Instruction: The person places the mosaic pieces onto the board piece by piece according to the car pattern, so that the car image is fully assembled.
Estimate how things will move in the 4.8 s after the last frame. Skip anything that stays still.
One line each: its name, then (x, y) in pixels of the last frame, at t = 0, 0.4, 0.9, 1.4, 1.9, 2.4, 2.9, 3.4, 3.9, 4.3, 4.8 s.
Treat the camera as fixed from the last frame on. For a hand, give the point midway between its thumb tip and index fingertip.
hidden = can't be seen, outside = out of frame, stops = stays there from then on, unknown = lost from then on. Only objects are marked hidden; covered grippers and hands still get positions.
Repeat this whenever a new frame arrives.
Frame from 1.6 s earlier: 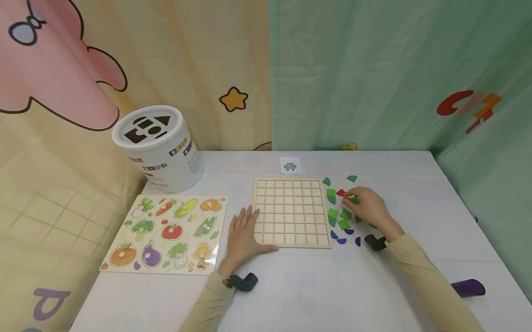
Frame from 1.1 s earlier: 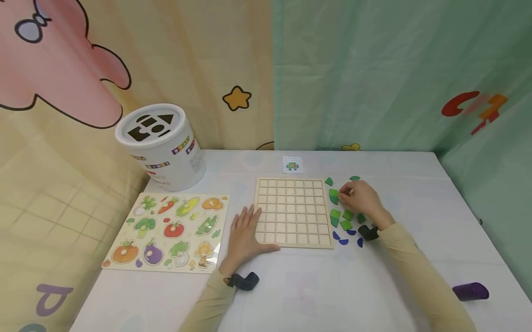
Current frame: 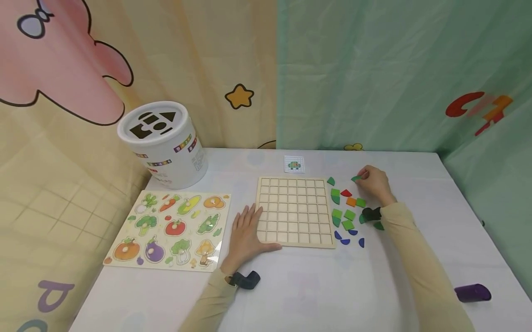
dark green quarter-circle tile: (356, 178) (336, 178) (298, 193) (283, 198) stops
right hand: (358, 179) (337, 178) (297, 194) (283, 197) (281, 197) (282, 198) (284, 198) (321, 194) (335, 193) stops

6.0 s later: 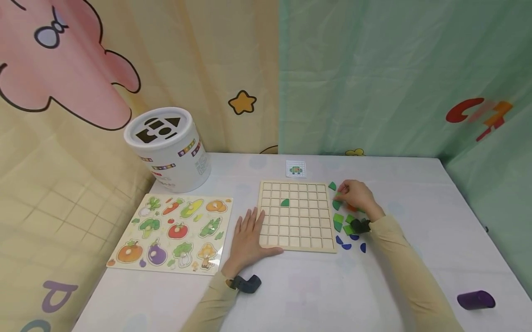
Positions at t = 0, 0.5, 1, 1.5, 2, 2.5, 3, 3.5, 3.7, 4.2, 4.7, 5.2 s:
light green square tile: (338, 195) (319, 195) (295, 201) stops
right hand: (337, 197) (318, 197) (295, 200) (294, 200) (295, 201) (298, 201) (330, 186) (332, 185) (331, 185) (331, 185) (332, 187) (337, 191)

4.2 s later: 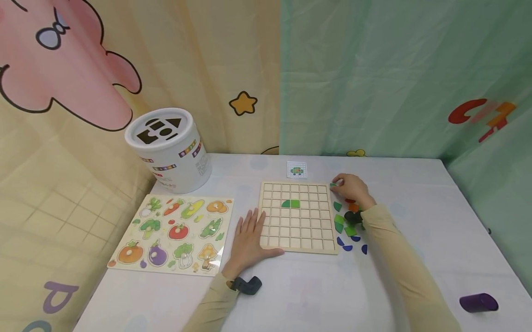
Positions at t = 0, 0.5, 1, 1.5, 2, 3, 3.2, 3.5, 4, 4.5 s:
dark green quarter-circle tile: (333, 185) (333, 188) (336, 190) (337, 191) (337, 192) (308, 199) (305, 202) stops
right hand: (332, 186) (333, 188) (338, 192) (338, 194) (339, 193) (307, 201) (304, 203) stops

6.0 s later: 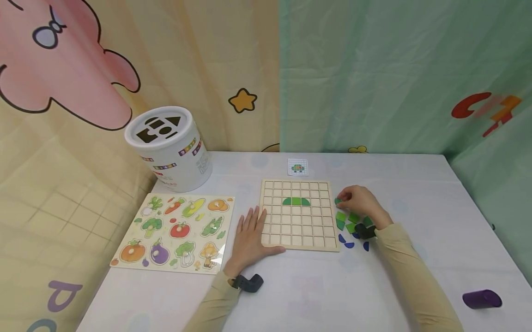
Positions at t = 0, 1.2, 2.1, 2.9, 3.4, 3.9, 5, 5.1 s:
dark green quarter-circle tile: (338, 201) (337, 201) (301, 200) (278, 207) stops
right hand: (337, 203) (338, 202) (299, 202) (276, 209) (274, 209) (274, 209) (323, 205) (326, 206)

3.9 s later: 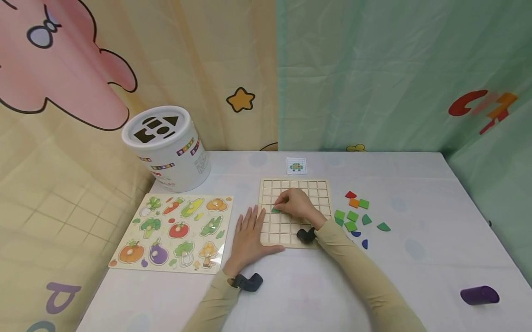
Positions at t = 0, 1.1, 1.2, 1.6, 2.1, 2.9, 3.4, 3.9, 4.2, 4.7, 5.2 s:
light green square tile: (339, 215) (339, 215) (339, 215) (339, 214) (340, 212) (340, 209) (314, 210) (291, 210) (287, 209) stops
right hand: (273, 208) (322, 204) (325, 205) (340, 215) (342, 214) (339, 211) (313, 211) (290, 210) (286, 209) stops

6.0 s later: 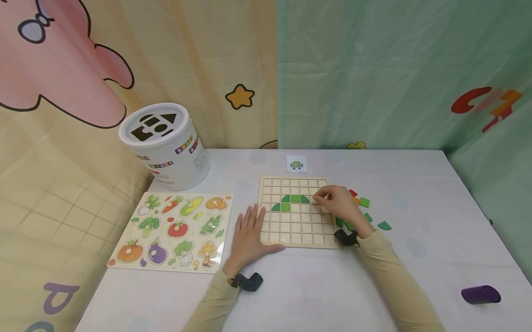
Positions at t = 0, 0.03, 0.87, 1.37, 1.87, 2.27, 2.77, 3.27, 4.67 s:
orange square tile: (357, 201) (357, 201) (354, 201) (355, 200) (353, 201) (342, 197) (309, 203) (297, 207) (295, 207)
right hand: (313, 199) (315, 199) (355, 203) (356, 202) (354, 203) (340, 199) (308, 205) (296, 207) (309, 203)

